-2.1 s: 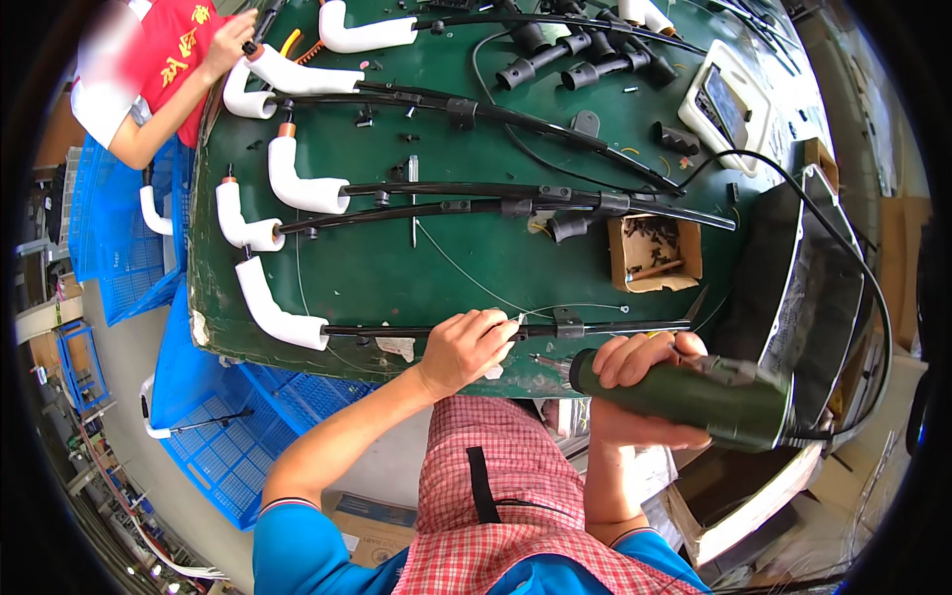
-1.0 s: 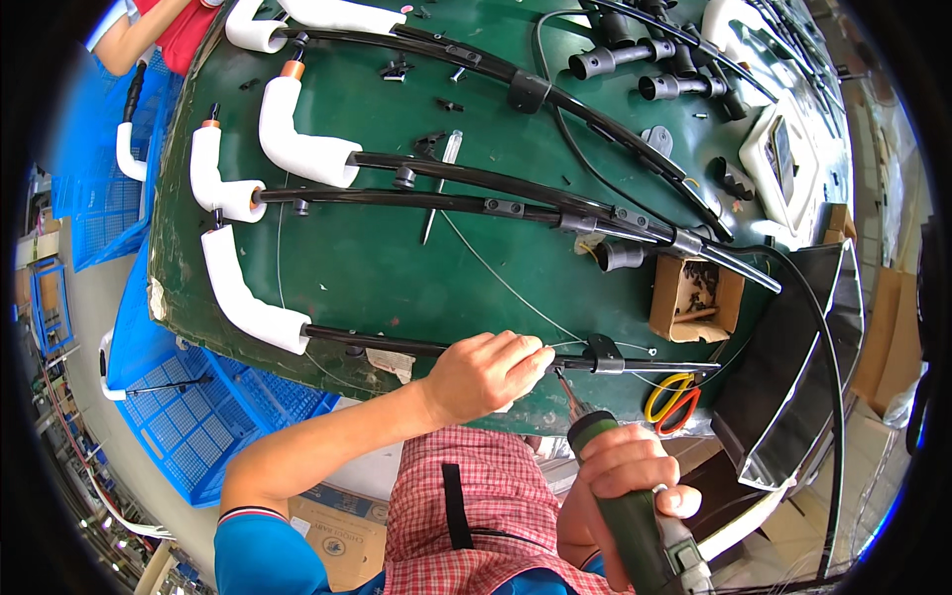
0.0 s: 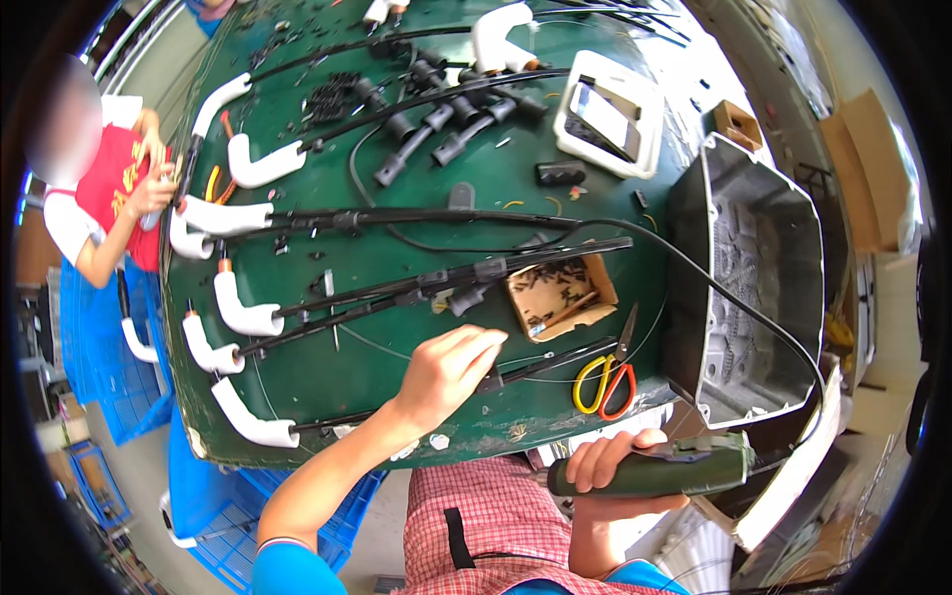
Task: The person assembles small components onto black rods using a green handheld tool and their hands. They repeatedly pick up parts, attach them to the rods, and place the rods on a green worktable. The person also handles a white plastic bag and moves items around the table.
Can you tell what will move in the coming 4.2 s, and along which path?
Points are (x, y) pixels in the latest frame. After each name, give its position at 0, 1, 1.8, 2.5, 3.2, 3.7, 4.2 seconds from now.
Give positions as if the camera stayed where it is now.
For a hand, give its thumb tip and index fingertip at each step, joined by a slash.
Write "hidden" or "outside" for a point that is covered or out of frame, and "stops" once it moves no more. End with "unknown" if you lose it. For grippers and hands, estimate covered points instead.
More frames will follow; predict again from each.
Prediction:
green electric screwdriver: (652, 472) (612, 470) (498, 465) (424, 473) (450, 453) (655, 233) (309, 176)
black rod with white foam handle: (364, 418) (364, 418) (333, 411) (331, 418) (337, 421) (340, 421) (328, 425)
left hand: (497, 356)/(500, 337) (463, 429)/(473, 425) (418, 420)/(407, 391) (423, 413)/(418, 392) (427, 408)/(420, 387) (434, 404)/(423, 388) (418, 407)/(409, 381)
right hand: (690, 508)/(643, 441) (656, 535)/(614, 428) (547, 544)/(523, 425) (433, 489)/(431, 471) (510, 515)/(458, 396) (777, 207)/(608, 106) (305, 220)/(334, 197)

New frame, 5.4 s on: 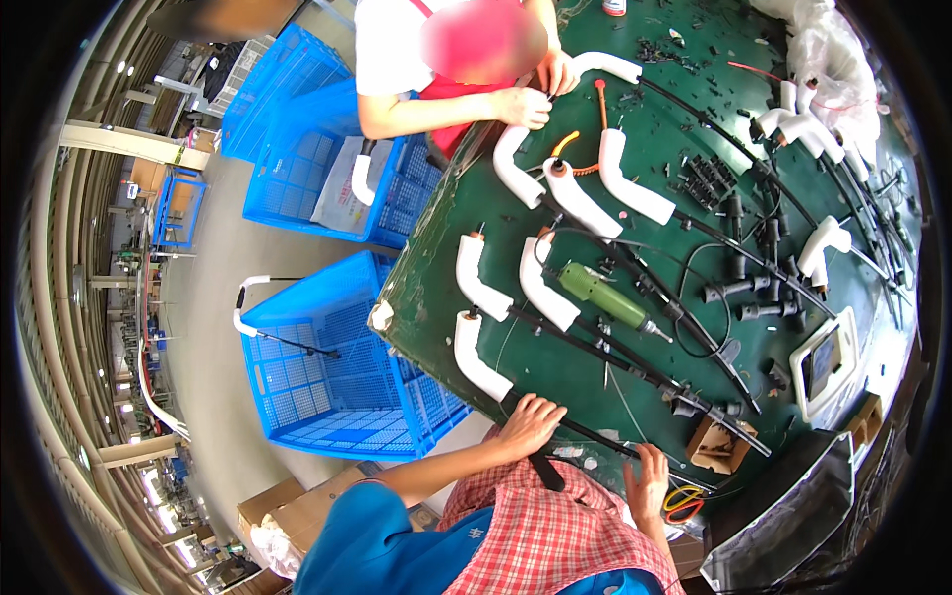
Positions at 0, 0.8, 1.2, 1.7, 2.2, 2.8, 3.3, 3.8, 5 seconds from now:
black rod with white foam handle: (553, 416) (527, 405) (535, 401) (569, 426) (564, 390) (586, 423) stops
thin metal wire: (625, 405) (625, 405) (625, 405) (625, 405) (625, 405) (630, 445) (662, 456) (701, 457) (660, 472)
left hand: (552, 430)/(560, 412) (509, 401)/(511, 393) (593, 369)/(610, 347) (583, 434)/(604, 419) (594, 390)/(602, 377) (630, 468)/(633, 462) (729, 547)/(704, 547) unknown
right hand: (628, 468)/(642, 446) (585, 442)/(585, 435) (584, 431)/(585, 428) (636, 494)/(648, 492) (660, 463)/(673, 452) (651, 499)/(659, 500) (662, 523)/(678, 516) (711, 529)/(713, 526) (732, 528)/(719, 518)

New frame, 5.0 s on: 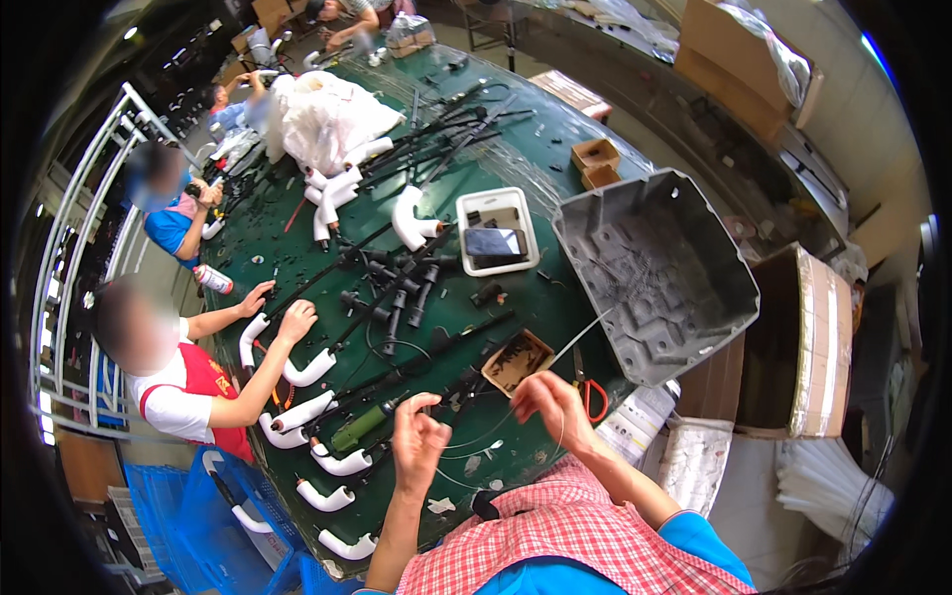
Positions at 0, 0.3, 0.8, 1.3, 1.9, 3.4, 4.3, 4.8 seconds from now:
thin metal wire: (498, 431) (515, 425) (513, 469) (521, 494) (538, 471) (602, 300) (622, 188) (650, 231)
stool with white taped seat: (695, 464) (695, 464) (695, 464) (674, 475) (641, 532) hidden (682, 510) (682, 510)
left hand: (449, 427)/(430, 399) (519, 496)/(525, 468) (557, 507)/(554, 522) (607, 510)/(612, 513) (642, 484)/(643, 499) (754, 244)/(760, 239) (698, 101)/(707, 101) (706, 116)/(711, 120)
right hand: (530, 382)/(517, 394) (541, 449)/(524, 453) (602, 532)/(603, 505) (670, 535)/(658, 526) outside (786, 296)/(785, 291) (769, 228)/(771, 229) (658, 102)/(650, 97)

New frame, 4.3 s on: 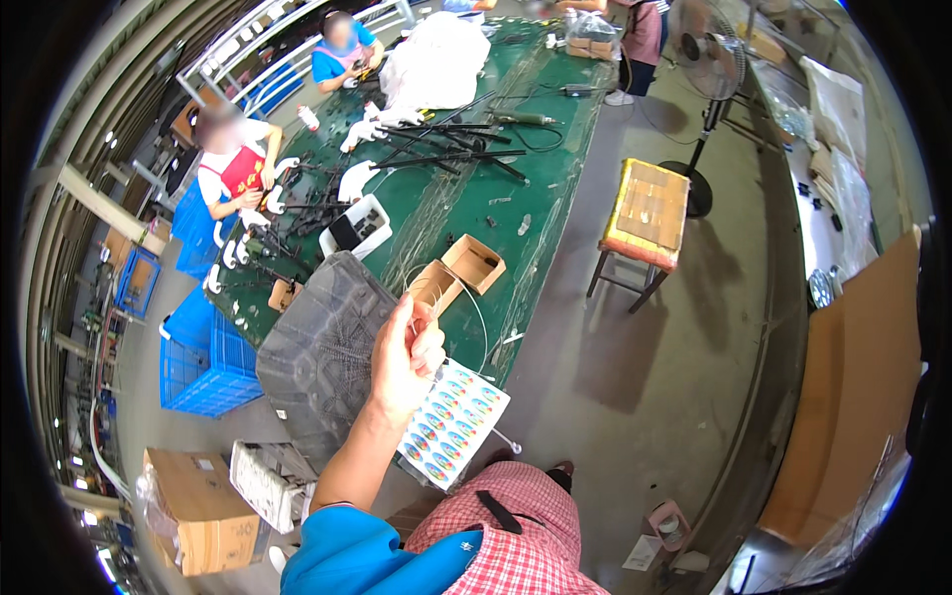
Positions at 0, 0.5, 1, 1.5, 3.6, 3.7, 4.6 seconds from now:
thin metal wire: (443, 309) (410, 310) (485, 224) (389, 152) (491, 151) (494, 152) (510, 102)
stool with yellow-edged seat: (647, 214) (647, 214) (647, 214) (647, 214) (671, 248) (681, 253) (686, 165)
left hand: (405, 300)/(423, 319) (398, 326)/(428, 350) (495, 260)/(510, 273) (371, 197)/(402, 190) (478, 149)/(492, 162) (474, 152)/(489, 165) (488, 107)/(500, 110)
right hand: (591, 568)/(593, 571) (606, 293)/(600, 276) (499, 288)/(476, 275) (504, 273)/(501, 269) (701, 263)/(699, 276) (707, 269)/(706, 281) (628, 99)/(636, 97)

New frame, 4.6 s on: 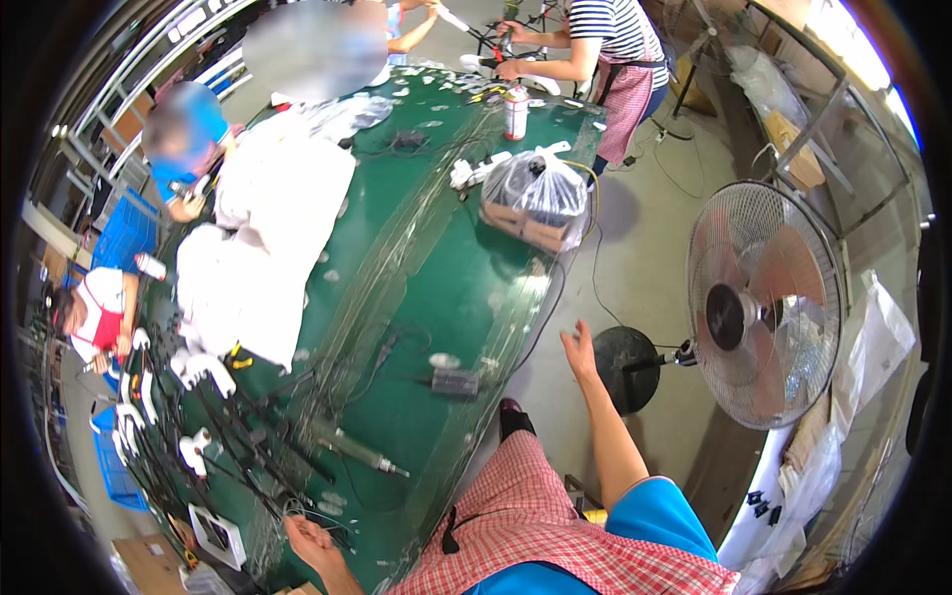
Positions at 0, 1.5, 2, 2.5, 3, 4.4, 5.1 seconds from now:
thin metal wire: (309, 518) (362, 318) (359, 295) (336, 302) stops
white power plug: (461, 174) (461, 174) (461, 174) (457, 182) (462, 182) (452, 152) (393, 241)
left hand: (282, 518)/(300, 522) (369, 312)/(368, 326) (378, 313)/(371, 313) (454, 192)/(451, 185) (458, 190)/(457, 186) (446, 159)/(442, 154) (419, 218)/(414, 212)
right hand: (564, 335)/(582, 320) (504, 137)/(505, 139) (485, 193)/(481, 190) (488, 188)/(490, 184) (480, 197)/(481, 195) (479, 200)/(479, 201) (480, 192)/(480, 186)

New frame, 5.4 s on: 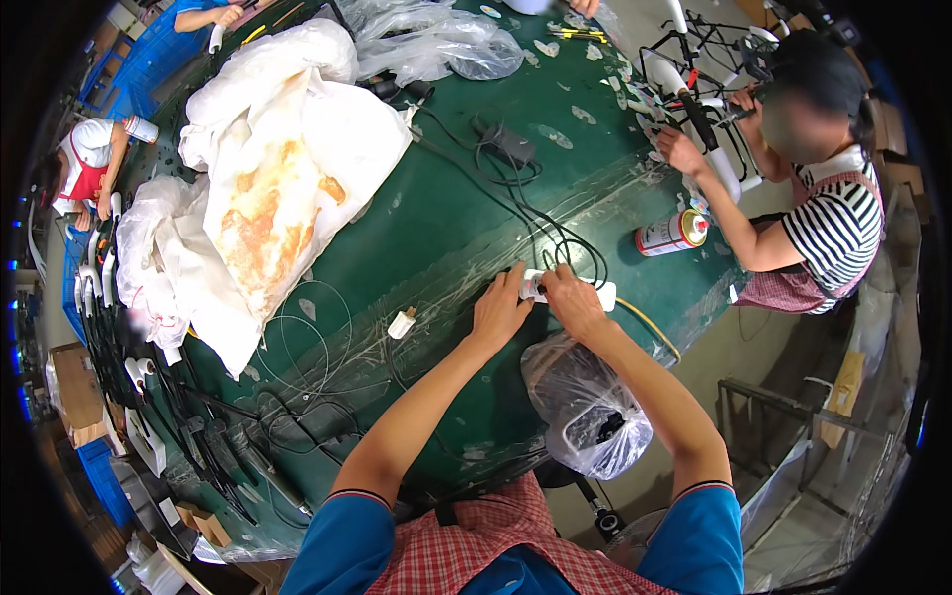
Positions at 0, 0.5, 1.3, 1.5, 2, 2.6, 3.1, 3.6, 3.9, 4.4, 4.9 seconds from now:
thin metal wire: (306, 339) (306, 339) (306, 339) (306, 339) (306, 339) (306, 339) (306, 339) (335, 326) (328, 339) (302, 361) (337, 324)
white power plug: (402, 324) (402, 324) (402, 324) (402, 324) (402, 323) (411, 358) (409, 407) stops
left hand: (528, 303)/(521, 265) (531, 306)/(531, 269) (532, 306)/(530, 269) (534, 307)/(532, 272) (411, 330)/(405, 316) (419, 364)/(414, 358) (317, 407)/(304, 398) (299, 331)/(300, 332) (306, 358)/(308, 360) (275, 372)/(280, 371) (313, 339)/(310, 339)
right hand: (554, 294)/(549, 283) (559, 295)/(554, 284) (555, 292)/(547, 278) (551, 293)/(544, 280) (540, 285)/(538, 277) (439, 448)/(441, 427) (438, 402)/(445, 381) (407, 386)/(413, 358) (338, 389)/(331, 347) (336, 358)/(336, 353) (364, 294)/(366, 288)

